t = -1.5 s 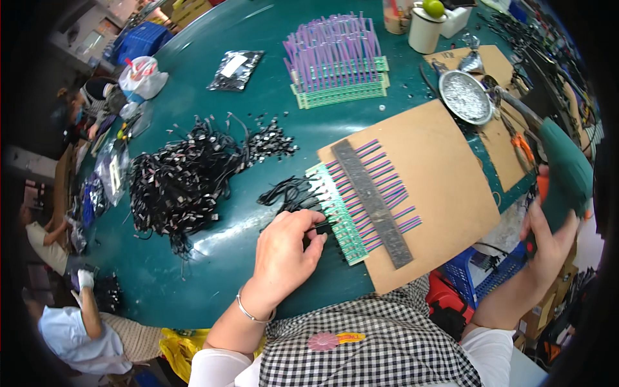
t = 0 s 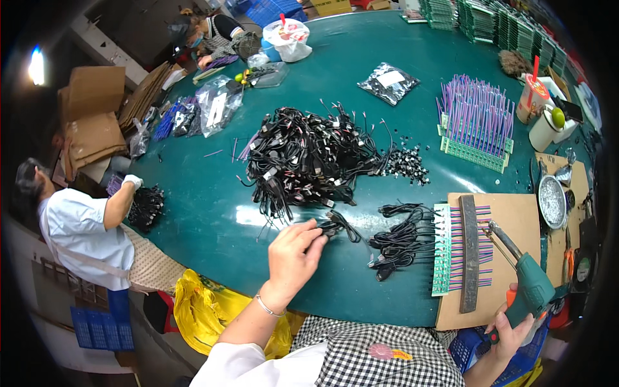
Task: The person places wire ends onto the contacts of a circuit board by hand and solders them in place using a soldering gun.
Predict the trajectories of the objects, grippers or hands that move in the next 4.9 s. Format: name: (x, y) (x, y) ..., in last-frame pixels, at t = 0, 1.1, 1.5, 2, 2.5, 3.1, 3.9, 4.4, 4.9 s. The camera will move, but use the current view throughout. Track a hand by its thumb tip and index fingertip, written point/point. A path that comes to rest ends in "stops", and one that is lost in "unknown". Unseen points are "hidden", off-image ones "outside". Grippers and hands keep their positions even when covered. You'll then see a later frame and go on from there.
green soldering gun: (529, 281) (491, 255) (483, 270) (495, 256) (485, 258) (478, 268) (493, 318) (505, 316) (497, 324)
coiled black USB cable: (337, 226) hidden hidden (420, 276) (423, 283) (421, 276) (422, 259) stops
left hand: (321, 237)/(319, 231) (443, 279)/(444, 274) (447, 293)/(447, 287) (436, 287)/(438, 285) (440, 290)/(439, 289) (438, 283)/(438, 284) (430, 260)/(427, 260) stops
right hand: (502, 313)/(519, 286) (453, 294)/(481, 265) (453, 298)/(481, 279) (463, 293)/(477, 275) (455, 293)/(462, 286) (447, 303)/(455, 296) (469, 347)/(482, 326) (480, 345)/(495, 321) (474, 350)/(483, 336)

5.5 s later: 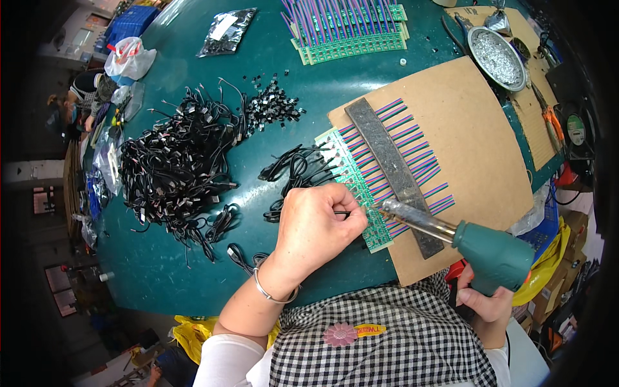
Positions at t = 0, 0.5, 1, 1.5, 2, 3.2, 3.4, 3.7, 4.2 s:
green soldering gun: (480, 248) (507, 232) (523, 215) (502, 226) (440, 217) (459, 194) (450, 204) (476, 211) (490, 245)
coiled black USB cable: (260, 258) (260, 258) (274, 265) (309, 273) (378, 275) (356, 272) (358, 272) (330, 238) (342, 210)
left hand: (354, 210)/(346, 213) (356, 209)/(347, 210) (262, 267)/(260, 258) (314, 277)/(307, 274) (374, 278)/(373, 273) (380, 274)/(380, 270) (378, 269)/(377, 265) (360, 235)/(353, 237) (351, 212)/(345, 211)
right hand: (458, 301)/(470, 259) (479, 286)/(492, 235) (491, 273)/(500, 220) (467, 284)/(484, 225) (388, 284)/(400, 259) (404, 265)/(423, 210) (399, 270)/(421, 212) (422, 280)/(443, 223) (467, 296)/(482, 247)

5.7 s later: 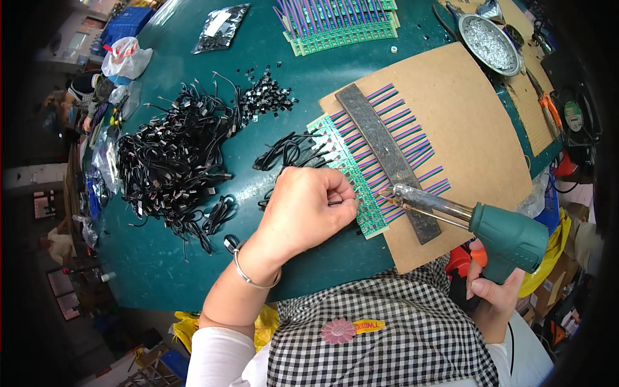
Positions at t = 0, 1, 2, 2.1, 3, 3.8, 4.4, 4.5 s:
green soldering gun: (497, 230) (506, 224) (491, 243) (488, 244) (502, 230) (511, 212) (430, 212) (418, 217)
coiled black USB cable: (336, 202) hidden (336, 204) (338, 203) (340, 204) (312, 221) hidden hidden
coiled black USB cable: (233, 246) (233, 246) (233, 246) (233, 246) (233, 246) (236, 261) (359, 295) (378, 287)
left hand: (351, 206)/(342, 202) (357, 202)/(356, 198) (353, 200)/(345, 202) (354, 202)/(344, 204) (352, 202)/(344, 205) (247, 272)/(248, 257) (359, 300)/(354, 289) (371, 298)/(368, 287)
right hand: (472, 284)/(485, 234) (479, 280)/(493, 226) (464, 293)/(478, 249) (462, 294)/(475, 252) (473, 283)/(487, 230) (485, 274)/(488, 219) (399, 282)/(405, 228) (393, 282)/(398, 235)

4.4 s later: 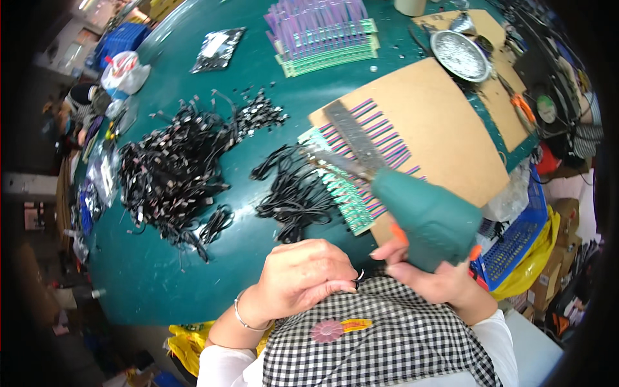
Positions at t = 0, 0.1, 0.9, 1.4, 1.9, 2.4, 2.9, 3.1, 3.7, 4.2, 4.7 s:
green soldering gun: (414, 205) (403, 210) (439, 189) (426, 184) (424, 183) (426, 183) (425, 199) (459, 208) (470, 237) (482, 226) (480, 234)
coiled black USB cable: (356, 278) (372, 270) (346, 257) (360, 257) (350, 257) (352, 255) (338, 244) (334, 226) (338, 220) stops
left hand: (356, 288)/(350, 277) (367, 286)/(363, 275) (371, 252)/(368, 252) (374, 247)/(371, 243) (374, 249)/(372, 245) (372, 247)/(369, 245) (359, 228)/(356, 232) (347, 211)/(343, 215) stops
right hand: (391, 271)/(392, 220) (386, 271)/(386, 227) (401, 255)/(411, 206) (394, 251)/(406, 196) (394, 244)/(401, 235) (392, 243)/(397, 233) (394, 263)/(402, 214) (418, 270)/(435, 217) (448, 281)/(456, 248) (458, 274)/(467, 231) (458, 277)/(464, 236)

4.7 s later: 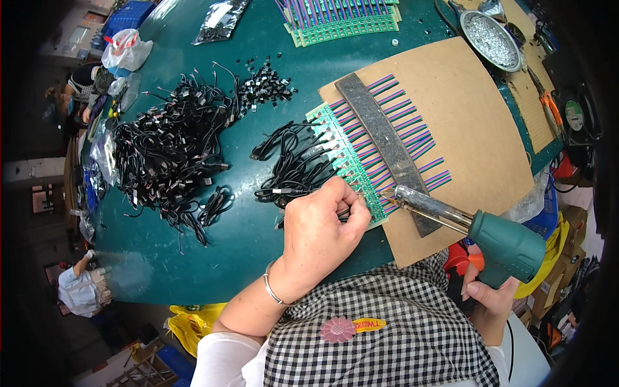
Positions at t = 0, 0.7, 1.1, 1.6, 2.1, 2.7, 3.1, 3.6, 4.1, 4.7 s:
green soldering gun: (497, 240) (490, 244) (496, 242) (489, 246) (500, 237) (486, 245) (515, 222) (586, 150) (577, 145) (547, 175)
coiled black USB cable: (343, 213) (344, 220) (346, 220) (347, 215) (347, 215) (347, 215) (347, 216) (341, 215) (323, 227) (323, 227)
left hand: (354, 200)/(348, 205) (358, 204)/(352, 208) (355, 205)/(350, 205) (357, 206)/(352, 208) (360, 206)/(351, 209) (358, 205)/(351, 208) (358, 204)/(351, 207) (355, 205)/(346, 208) (273, 224)/(266, 218) (220, 215)/(202, 201)
right hand: (468, 285)/(480, 240) (464, 292)/(476, 247) (467, 289)/(478, 243) (461, 292)/(472, 253) (470, 285)/(480, 240) (458, 291)/(470, 252) (485, 273)/(494, 228) (561, 171)/(557, 138) (551, 184)/(563, 153) (514, 224)/(535, 173)

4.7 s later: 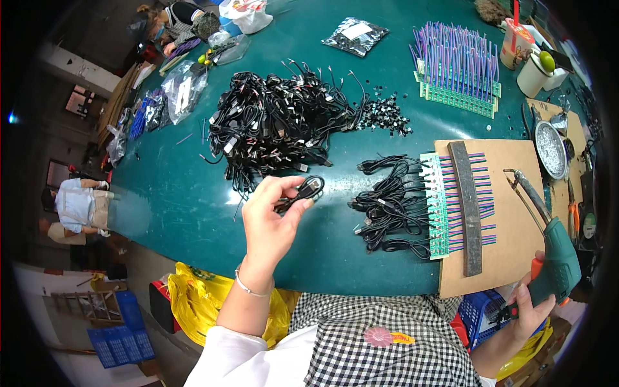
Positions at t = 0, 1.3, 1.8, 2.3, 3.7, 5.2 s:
green soldering gun: (556, 253) (496, 244) (502, 240) (499, 266) (510, 300) (514, 306)
coiled black USB cable: (300, 194) (428, 281) (430, 276) (411, 253) (413, 235) (410, 239)
left hand: (307, 203)/(301, 183) (440, 283)/(445, 273) (442, 277)/(446, 269) (428, 256)/(427, 254) (427, 242)/(423, 236) (427, 243)/(419, 240)
right hand: (526, 283)/(548, 253) (445, 281)/(471, 246) (454, 281)/(482, 242) (453, 296)/(475, 265) (480, 331)/(496, 301) (481, 335)/(498, 303)

